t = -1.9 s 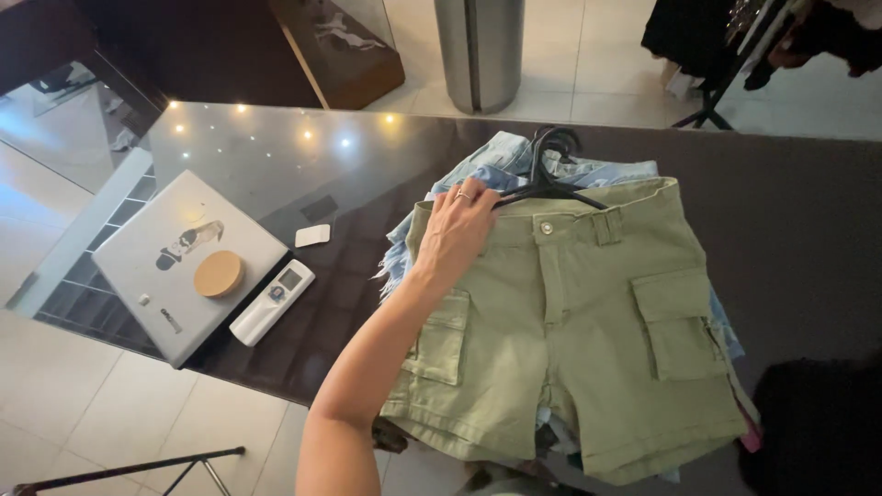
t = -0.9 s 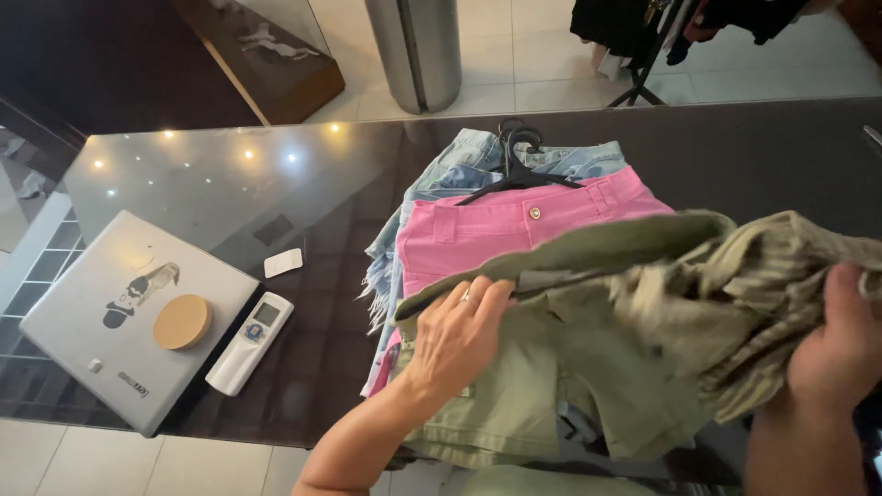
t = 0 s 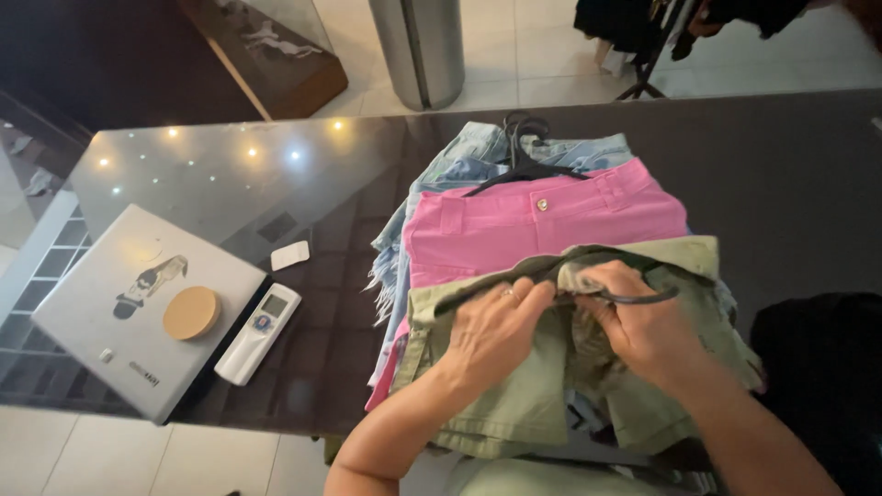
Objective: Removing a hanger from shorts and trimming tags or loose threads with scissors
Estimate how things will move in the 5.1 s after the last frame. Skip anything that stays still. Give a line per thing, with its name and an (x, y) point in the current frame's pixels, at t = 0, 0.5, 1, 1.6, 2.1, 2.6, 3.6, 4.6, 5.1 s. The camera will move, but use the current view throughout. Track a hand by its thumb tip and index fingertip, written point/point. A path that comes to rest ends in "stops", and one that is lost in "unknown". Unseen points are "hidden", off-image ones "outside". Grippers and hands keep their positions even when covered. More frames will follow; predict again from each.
olive green cargo shorts: (558, 347) (563, 347) (562, 346) (569, 314) stops
black plastic hanger: (565, 293) (613, 238) (562, 239) (579, 235) (637, 287) (705, 315) (667, 278) (760, 294) (839, 268)
beige striped cloth: (599, 324) (643, 293) (585, 286) (610, 283) (657, 299) (665, 309) hidden outside outside
black cloth: (824, 372) (824, 372) (824, 372) (824, 372) (824, 372) (824, 372) (824, 372) outside outside
left hand: (545, 300)/(547, 297) (439, 296)/(449, 261) (513, 278)/(510, 228) (290, 354)/(380, 219) (516, 377)/(533, 356) (592, 397)/(610, 387) (579, 390)/(610, 369) (731, 400)/(741, 375) (784, 373)/(789, 366)
right hand: (587, 294)/(580, 278) (668, 229)/(679, 215) (580, 211)/(578, 211) (619, 231)/(635, 212) (684, 257)/(692, 243) (656, 310)/(656, 280) unknown

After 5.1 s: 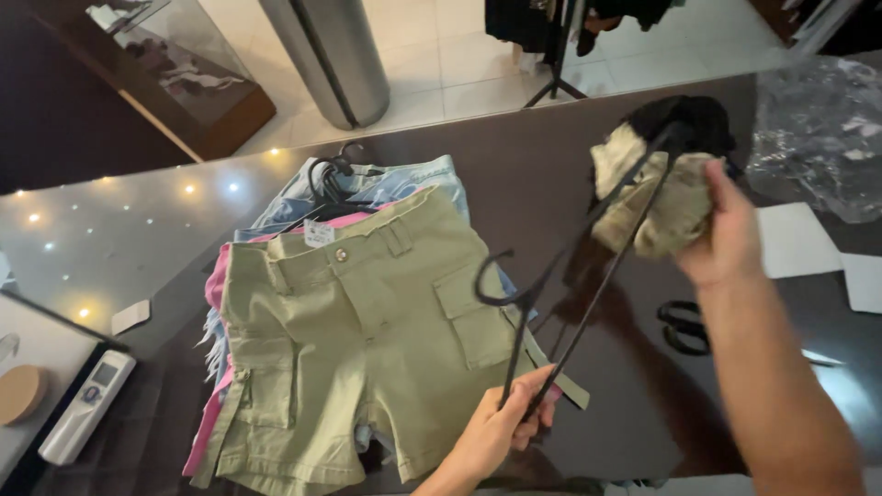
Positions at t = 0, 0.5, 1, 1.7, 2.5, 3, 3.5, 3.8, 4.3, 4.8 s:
black plastic hanger: (579, 269) (546, 281) (562, 279) (573, 287) (628, 255) (579, 269) (562, 253) (520, 264) (714, 327) (696, 264)
beige striped cloth: (650, 193) (603, 268) (603, 268) (646, 255) (600, 340) (603, 350) (621, 374) (708, 338) (598, 342) (639, 377)
black cloth: (682, 131) (672, 149) stops
black-handled scissors: (717, 338) (767, 342) (853, 297) stops
left hand: (522, 379)/(556, 366) (514, 381)/(542, 359) (519, 395)/(548, 369) (523, 401)/(552, 379) (568, 356)/(592, 410) (523, 321)/(555, 261) (511, 328)/(528, 249) (525, 341)/(534, 265) (734, 366)/(725, 321) (608, 379)/(563, 315)
right hand: (712, 163)/(684, 161) (736, 357)/(725, 321) (710, 259)/(712, 240) (742, 188)/(702, 171) (614, 340)/(605, 348) (623, 358)/(611, 335) (644, 369)/(635, 355) (769, 334)/(750, 317) (665, 364)/(664, 364) (643, 355)/(639, 352)

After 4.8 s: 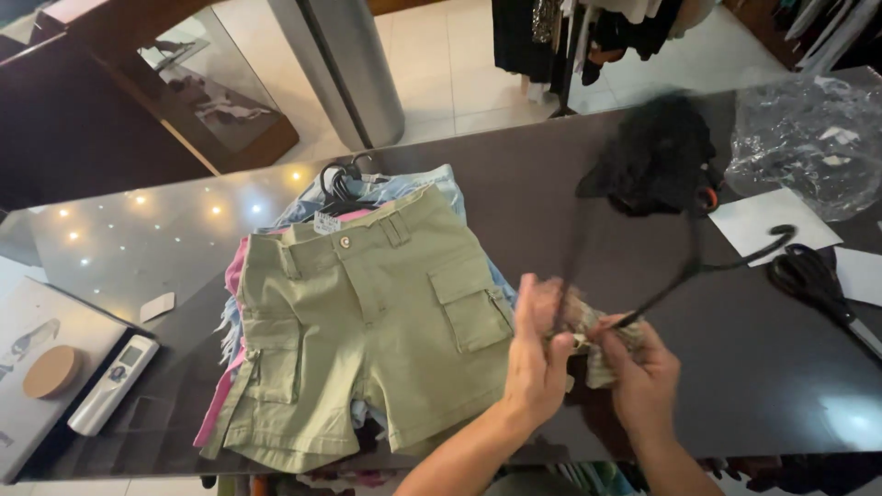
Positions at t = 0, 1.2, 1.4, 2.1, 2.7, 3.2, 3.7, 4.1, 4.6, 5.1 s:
olive green cargo shorts: (364, 325) (364, 325) (364, 325) (364, 325) (364, 325) (364, 325) (378, 313) (373, 309) (355, 317) (355, 317)
black plastic hanger: (648, 241) (671, 293) (665, 271) (477, 298) (389, 313) (602, 283) (545, 239) stops
beige striped cloth: (595, 342) (615, 335) (611, 324) (606, 333) (553, 332) stops
black-handled scissors: (830, 299) (830, 299) (830, 299) (830, 299) (830, 299) (830, 299) (830, 299) (814, 293) (645, 327) (427, 370)
left hand: (562, 338)/(526, 285) (567, 394)/(573, 344) (552, 402)/(559, 348) (479, 371)/(490, 315) (370, 351)/(390, 310) (292, 280)/(293, 251) (276, 253)/(269, 226) (266, 246)/(273, 226) (284, 277)/(275, 248) (396, 363)/(408, 349)
right hand: (608, 331)/(605, 329) (680, 300)/(687, 294) (678, 299)/(684, 289) (638, 297)/(631, 279) (547, 302)/(551, 271) (674, 244)/(663, 257) (646, 283)/(662, 267) (804, 331)/(843, 311) unknown

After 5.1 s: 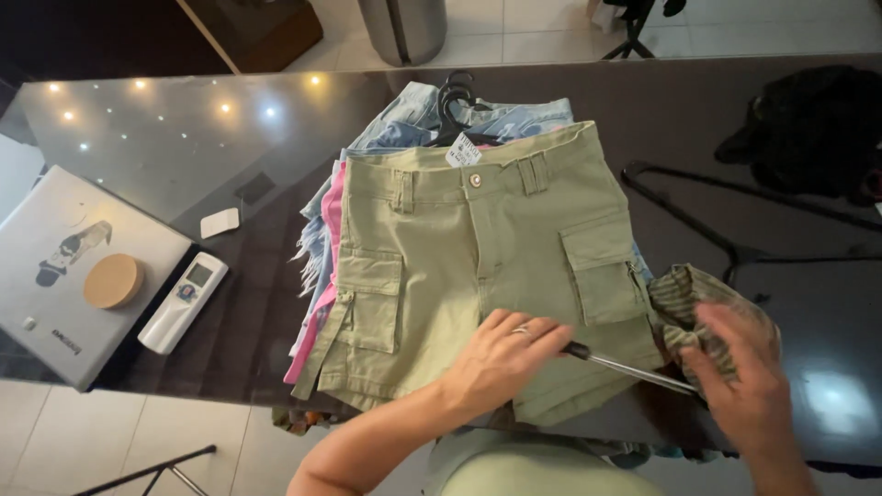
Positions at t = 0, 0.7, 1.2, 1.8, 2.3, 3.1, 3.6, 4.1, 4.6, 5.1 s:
beige striped cloth: (710, 317) (741, 202) (730, 225) stops
black-handled scissors: (599, 358) (537, 327) (669, 341) (616, 332) (533, 280) (518, 271) (515, 263) (509, 252) (555, 296) (786, 476)
left hand: (553, 343)/(570, 328) (535, 343)/(535, 340) (492, 300)/(531, 279) (441, 194)/(450, 196) (451, 197)/(451, 199) (451, 197)/(445, 204) (452, 195)/(449, 198) (459, 193)/(458, 194) (526, 209)/(525, 216) (780, 335)/(787, 344)
right hand: (691, 357)/(688, 322) (732, 243)/(738, 211) (646, 325)/(626, 348) (602, 392)/(575, 320) (536, 299)/(513, 293) (525, 287)/(500, 282) (532, 275)/(498, 276) (522, 267)/(492, 268) (571, 310)/(540, 306) (788, 491)/(768, 459)

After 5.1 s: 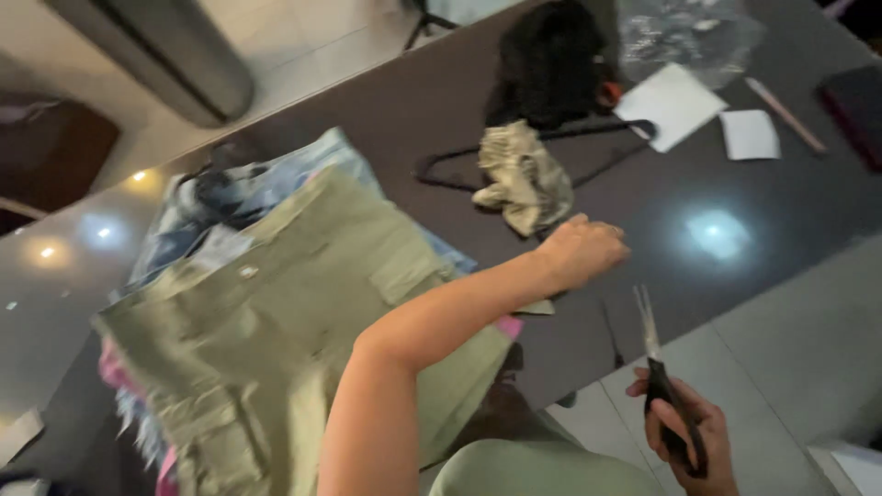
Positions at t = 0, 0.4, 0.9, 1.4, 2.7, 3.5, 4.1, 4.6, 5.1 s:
black-handled scissors: (659, 375) (677, 365) (540, 339) (457, 341) (410, 303) (368, 286) (352, 289) (356, 280) (363, 276)
left hand: (601, 259)/(611, 263) (596, 237)/(620, 234) (280, 237)/(289, 219) (273, 262)/(268, 251) (244, 249)/(254, 258) (257, 259)/(255, 266) (274, 258)/(267, 254) (276, 254)/(265, 250) (266, 255)/(258, 259)
right hand: (657, 394)/(638, 371) (670, 384)/(655, 367) (539, 369)/(528, 347) (462, 373)/(448, 335) (425, 332)/(404, 314) (388, 303)/(369, 302) (364, 298)/(345, 300) (373, 290)/(355, 291) (381, 285)/(362, 285)

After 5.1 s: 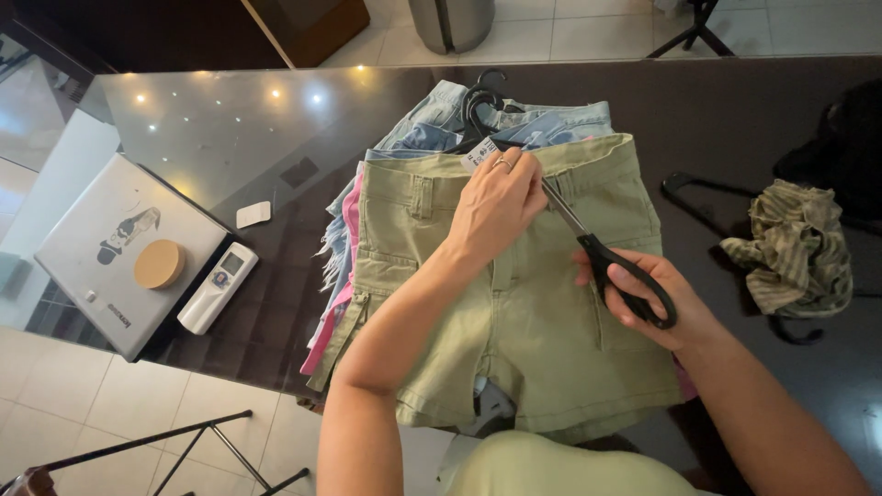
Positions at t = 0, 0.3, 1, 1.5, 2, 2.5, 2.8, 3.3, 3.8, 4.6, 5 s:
black-handled scissors: (593, 248) (588, 249) outside outside (702, 397) (692, 387) (683, 378) (668, 360) (673, 325) (675, 333) (679, 355)
left hand: (533, 182)/(526, 182) (531, 181)/(526, 183) (805, 369)/(831, 374) (800, 420)/(797, 420) (588, 284)/(611, 300) (576, 265)/(605, 278) (586, 260)/(597, 273) (595, 246)/(591, 255) (582, 256)/(585, 265) (544, 322)/(538, 327) (540, 315)/(548, 328)
right hand: (609, 265)/(582, 255) (604, 267)/(576, 259) outside outside/(856, 477) (698, 437)/(684, 406) (695, 427)/(680, 384) (687, 416)/(668, 383) (676, 394)/(654, 360) (683, 356)/(659, 332) (685, 365)/(660, 337) (692, 388)/(660, 361)

